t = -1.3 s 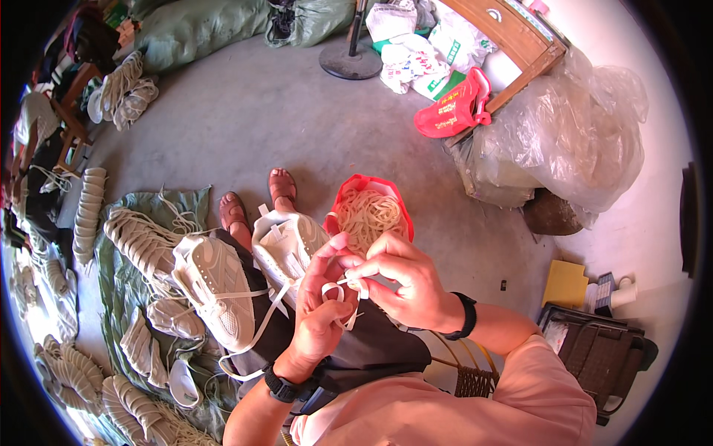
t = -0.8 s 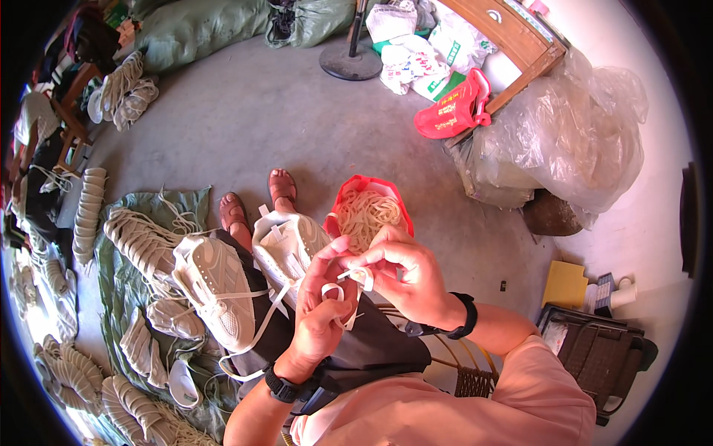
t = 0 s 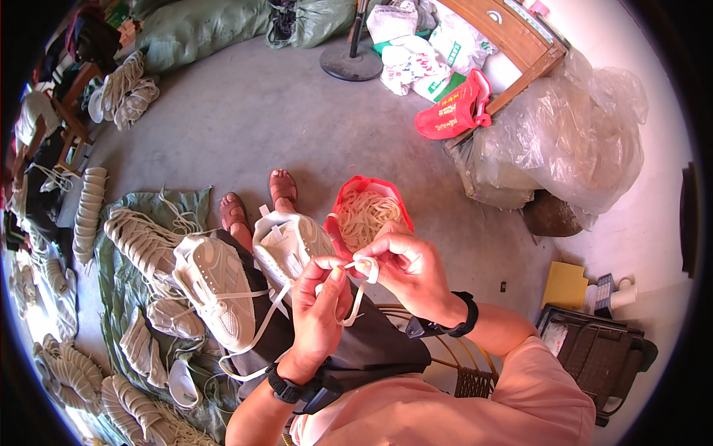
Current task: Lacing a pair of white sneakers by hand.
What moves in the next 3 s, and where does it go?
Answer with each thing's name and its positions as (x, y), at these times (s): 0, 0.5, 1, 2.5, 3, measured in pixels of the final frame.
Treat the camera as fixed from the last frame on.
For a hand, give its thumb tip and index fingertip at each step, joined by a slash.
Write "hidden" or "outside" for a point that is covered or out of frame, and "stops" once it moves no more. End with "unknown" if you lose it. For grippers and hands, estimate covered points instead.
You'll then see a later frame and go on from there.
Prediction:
white shoelace: (362, 288) (364, 289) (360, 289) (347, 244) (343, 254)
left hand: (339, 266)/(349, 263) (338, 269)/(349, 266) (333, 266)/(347, 269) (316, 245)/(332, 235) (322, 239)/(328, 228)
right hand: (366, 262)/(364, 257) (365, 263)/(361, 257) (364, 262)/(359, 257) (361, 202)/(357, 198) (351, 214)/(347, 216)

